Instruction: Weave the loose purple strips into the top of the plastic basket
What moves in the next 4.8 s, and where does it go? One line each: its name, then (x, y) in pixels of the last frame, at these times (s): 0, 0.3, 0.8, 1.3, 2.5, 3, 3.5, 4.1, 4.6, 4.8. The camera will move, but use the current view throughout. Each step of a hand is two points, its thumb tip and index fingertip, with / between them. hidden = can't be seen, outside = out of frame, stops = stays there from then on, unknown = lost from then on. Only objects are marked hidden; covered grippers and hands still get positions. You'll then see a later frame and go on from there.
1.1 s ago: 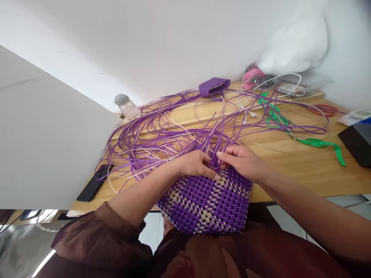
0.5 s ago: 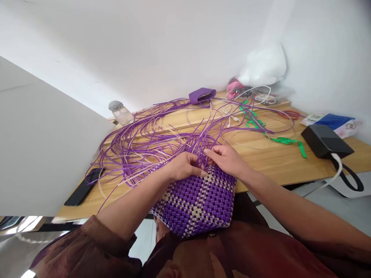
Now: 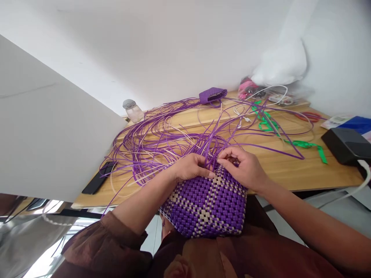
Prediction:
purple and cream woven basket: (206, 202) (206, 198) (202, 189) (199, 184) (199, 182) (199, 185) stops
long purple plastic strip: (272, 150) (264, 137) (254, 133) (250, 183) (258, 164) (252, 164) (250, 173) (248, 181) (253, 180) (254, 175)
left hand: (217, 177)/(211, 174) (216, 161)/(212, 171) (210, 173)/(202, 172) (211, 168)/(200, 170) (211, 174)/(197, 167) (209, 165)/(203, 168) stops
right hand: (219, 158)/(219, 159) (216, 160)/(212, 160) (217, 156)/(212, 158) (205, 160)/(209, 160) (202, 164)/(201, 162) (213, 136)/(216, 142) unknown

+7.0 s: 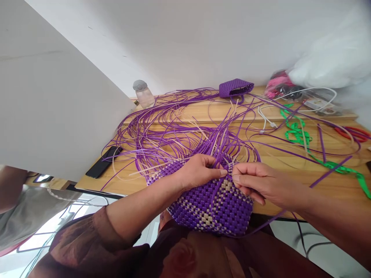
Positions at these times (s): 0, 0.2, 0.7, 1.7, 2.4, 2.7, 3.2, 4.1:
long purple plastic strip: (278, 215) (280, 217) (308, 198) (282, 129) (282, 218) (274, 210) (275, 209) (270, 212)
right hand: (233, 180)/(241, 187) (234, 181)/(240, 187) (227, 193)/(220, 185) (289, 103)/(273, 129) (251, 187)/(253, 188) (243, 185)/(248, 189) (234, 173)/(236, 174) (231, 170)/(225, 169)

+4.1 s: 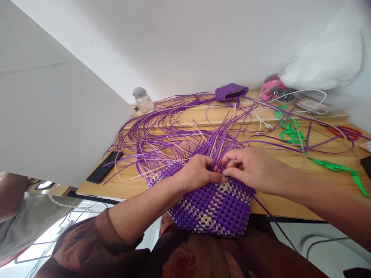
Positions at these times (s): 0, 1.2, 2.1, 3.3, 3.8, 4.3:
long purple plastic strip: (265, 210) (230, 139) (260, 168) (254, 209) (247, 217) (248, 238)
left hand: (232, 181)/(218, 178) (230, 181)/(216, 178) (227, 176)/(219, 174) (215, 176)/(209, 172) stops
right hand: (227, 171)/(222, 171) (221, 165)/(228, 169) (206, 162)/(209, 168) (214, 185)/(215, 189) (220, 191)/(219, 198) (216, 193)/(220, 200)

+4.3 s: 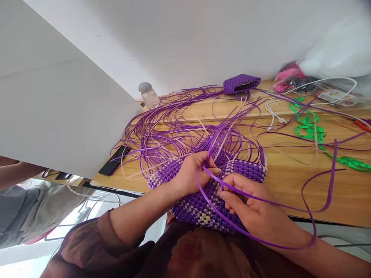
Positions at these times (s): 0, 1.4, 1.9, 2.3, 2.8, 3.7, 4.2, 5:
purple and cream woven basket: (209, 196) (213, 193) (207, 196) (209, 198) (231, 193) (232, 197) stops
long purple plastic strip: (255, 238) (278, 144) (290, 160) (290, 160) hidden hidden hidden (326, 136)
left hand: (222, 172)/(212, 170) (214, 181)/(216, 166) (215, 181)/(214, 164) (215, 184)/(212, 170) (243, 169)/(235, 165) (249, 171)/(237, 166) (245, 172)/(236, 167) (243, 171)/(234, 171)
right hand: (222, 191)/(226, 198) (239, 149)/(237, 151) (215, 169)/(214, 169) (212, 161)/(214, 165) (244, 144)/(251, 152) (239, 151)/(230, 151) (250, 159)/(240, 156) (254, 150)/(252, 157)

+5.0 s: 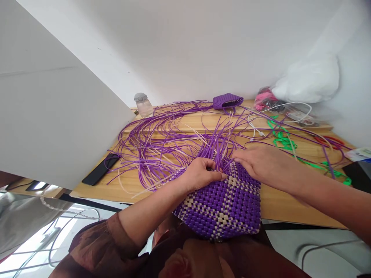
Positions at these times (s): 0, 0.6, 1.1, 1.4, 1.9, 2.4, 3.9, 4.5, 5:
long purple plastic strip: (290, 147) (284, 192) (295, 209) (297, 218) (297, 220) (295, 215) (282, 210) (276, 227) (294, 152)
left hand: (229, 177)/(222, 177) (231, 176)/(219, 178) (232, 180)/(219, 177) (230, 178)/(217, 177) (232, 179)/(220, 177) (231, 182)/(221, 178) (227, 168)/(217, 177) (230, 173)/(219, 178) (231, 169)/(220, 179)
right hand: (239, 158)/(237, 164) (224, 170)/(229, 175) (224, 172)/(225, 170) (221, 170)/(225, 170) (228, 162)/(225, 167) (221, 160)/(222, 164) (229, 174)/(231, 177) (228, 186)/(223, 180) (224, 165)/(229, 170)

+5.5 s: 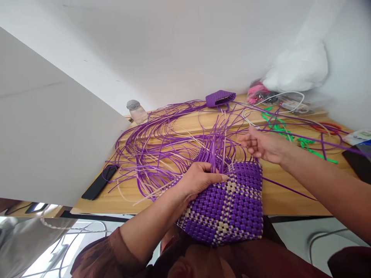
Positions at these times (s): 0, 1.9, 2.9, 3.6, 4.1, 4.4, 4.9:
purple and cream woven basket: (221, 204) (219, 205) (219, 206) (215, 202) (214, 201) (213, 204) (216, 205)
long purple plastic strip: (290, 135) (256, 69) (250, 172) (245, 186) (249, 166) (250, 187) (247, 171)
left hand: (235, 177)/(223, 178) (228, 177)/(218, 177) (222, 171)/(212, 170) (218, 168)/(209, 172) (219, 172)/(214, 174) (221, 173)/(215, 179) (222, 173)/(215, 178)
right hand: (235, 137)/(237, 151) (220, 151)/(222, 155) (212, 153)/(213, 158) (222, 187)/(229, 197) (225, 194)/(228, 202) (219, 194)/(226, 202) (211, 163)/(217, 169)

